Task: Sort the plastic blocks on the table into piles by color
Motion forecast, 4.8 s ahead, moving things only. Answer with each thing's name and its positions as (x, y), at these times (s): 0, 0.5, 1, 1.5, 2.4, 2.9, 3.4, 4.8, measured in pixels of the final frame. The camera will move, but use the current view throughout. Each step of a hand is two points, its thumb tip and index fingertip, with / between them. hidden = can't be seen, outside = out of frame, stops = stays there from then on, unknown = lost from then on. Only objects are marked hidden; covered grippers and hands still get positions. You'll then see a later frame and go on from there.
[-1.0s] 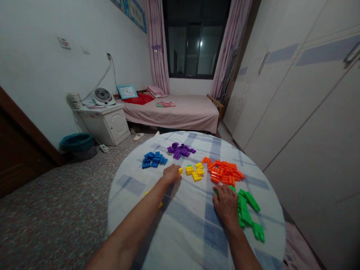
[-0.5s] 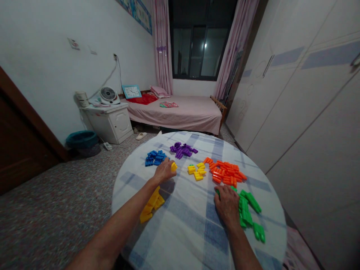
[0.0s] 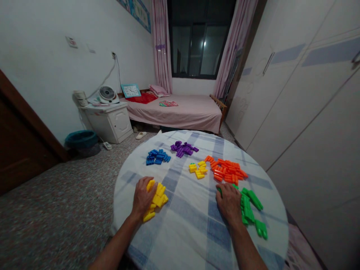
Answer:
handful of yellow blocks: (198, 170) (198, 170) (198, 170) (203, 170) (168, 173) (157, 177) (158, 178) (155, 175)
left hand: (156, 183)/(155, 180) (169, 169)/(170, 163) (195, 173)/(197, 169) (201, 173)/(204, 168) (170, 178)/(171, 169) (159, 181)/(159, 171) (161, 178)/(159, 172) (190, 189)/(194, 187)
right hand: (220, 191)/(217, 187) (220, 191)/(217, 186) (220, 191)/(217, 187) (220, 190)/(217, 187) (220, 191)/(217, 187) (220, 191)/(217, 187) (220, 191)/(217, 187) (202, 186)/(200, 178)

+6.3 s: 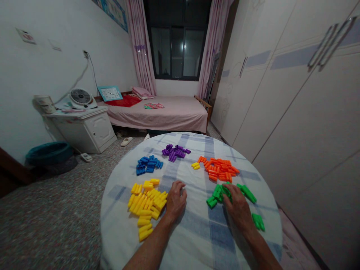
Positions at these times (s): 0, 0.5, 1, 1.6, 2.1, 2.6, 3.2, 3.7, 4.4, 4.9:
yellow plastic block: (196, 166) (196, 166) (194, 165) (190, 168) (185, 185) stops
pile of orange blocks: (220, 169) (220, 169) (220, 169) (220, 169) (218, 169) (215, 169) (212, 168) (207, 163) (204, 165) (205, 160)
right hand: (224, 194)/(221, 188) (212, 185)/(209, 177) (195, 174)/(194, 165) (190, 175)/(188, 167) (223, 170)/(223, 164) unknown

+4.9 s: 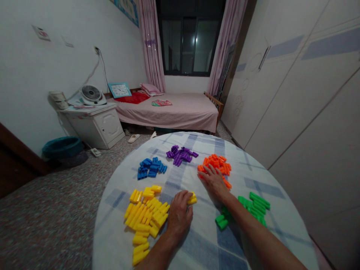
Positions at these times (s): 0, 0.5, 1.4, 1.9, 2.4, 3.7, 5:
pile of yellow blocks: (146, 216) (146, 216) (146, 216) (146, 216) (150, 215) (153, 209) (158, 209)
pile of green blocks: (247, 211) (247, 211) (247, 221) (239, 226) (238, 227) (235, 231) (231, 229)
left hand: (189, 209)/(194, 195) (190, 208)/(194, 198) (191, 208)/(195, 199) (189, 206)/(192, 197) (143, 214)/(141, 201) (145, 221)/(142, 201) (144, 192)/(151, 186)
right hand: (202, 178)/(198, 173) (214, 192)/(213, 191) (250, 195)/(244, 191) (252, 203)/(248, 196) (232, 243)/(237, 212) (234, 247)/(239, 213) (239, 204)/(231, 197)

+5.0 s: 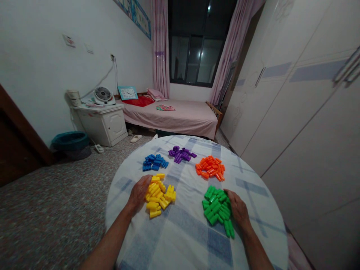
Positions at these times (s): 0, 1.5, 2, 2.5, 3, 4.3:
pile of yellow blocks: (159, 196) (159, 196) (167, 195) (179, 194) (181, 193) (182, 169)
pile of green blocks: (218, 208) (218, 207) (211, 204) (200, 195) (197, 195) (193, 195)
left hand: (150, 179)/(154, 177) (150, 178)/(154, 178) (162, 178)/(164, 174) (170, 214)/(172, 185) (179, 219)/(181, 184) (145, 162)/(147, 159)
right hand: (228, 196)/(222, 192) (230, 193)/(224, 192) (219, 188)/(219, 186) (208, 220)/(213, 196) (195, 214)/(203, 188) (223, 168)/(221, 164)

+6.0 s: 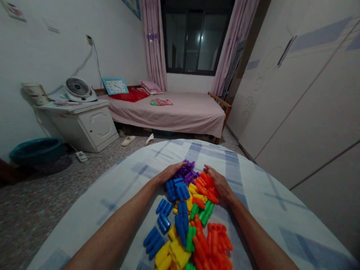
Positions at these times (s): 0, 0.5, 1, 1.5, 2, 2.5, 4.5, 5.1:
pile of yellow blocks: (175, 244) (169, 262) (166, 262) (166, 262) (166, 262) (163, 251) (180, 242) (169, 230)
pile of green blocks: (199, 224) (191, 264) outside outside outside outside (189, 267) (195, 259)
pile of orange blocks: (210, 221) (213, 236) (220, 248) (220, 248) (225, 260) (221, 251) (210, 224) (208, 216)
pile of blue blocks: (173, 208) (173, 222) (166, 234) (166, 234) (159, 220) (171, 238) (175, 215) (173, 211)
pile of purple blocks: (187, 173) (191, 189) (183, 207) (186, 205) (186, 229) (178, 242) (177, 226) (170, 216)
left hand: (183, 165)/(189, 164) (194, 173)/(204, 175) (171, 163)/(177, 166) (193, 168)/(195, 177) (193, 262)/(200, 240) (139, 240)/(143, 219) unknown
right hand: (209, 173)/(203, 167) (206, 175)/(194, 172) (212, 171)/(203, 168) (191, 173)/(187, 170) (202, 254)/(192, 227) outside/(248, 258) (233, 247)/(219, 222) (225, 246)/(217, 221)

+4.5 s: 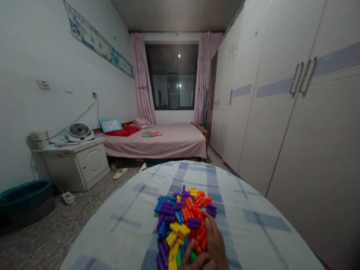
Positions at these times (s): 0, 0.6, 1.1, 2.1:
pile of yellow blocks: (176, 240) (167, 229) (164, 233) (158, 229)
pile of green blocks: (184, 256) (188, 246) (196, 253) (191, 250)
pile of orange blocks: (196, 218) (194, 210) stops
pile of blue blocks: (170, 210) (168, 208) (165, 209) (162, 209)
pile of purple blocks: (172, 215) (166, 209) (164, 210) (162, 208)
right hand: (208, 220)/(202, 212) (204, 221)/(201, 213) (203, 222)/(200, 213) (201, 222)/(200, 213)

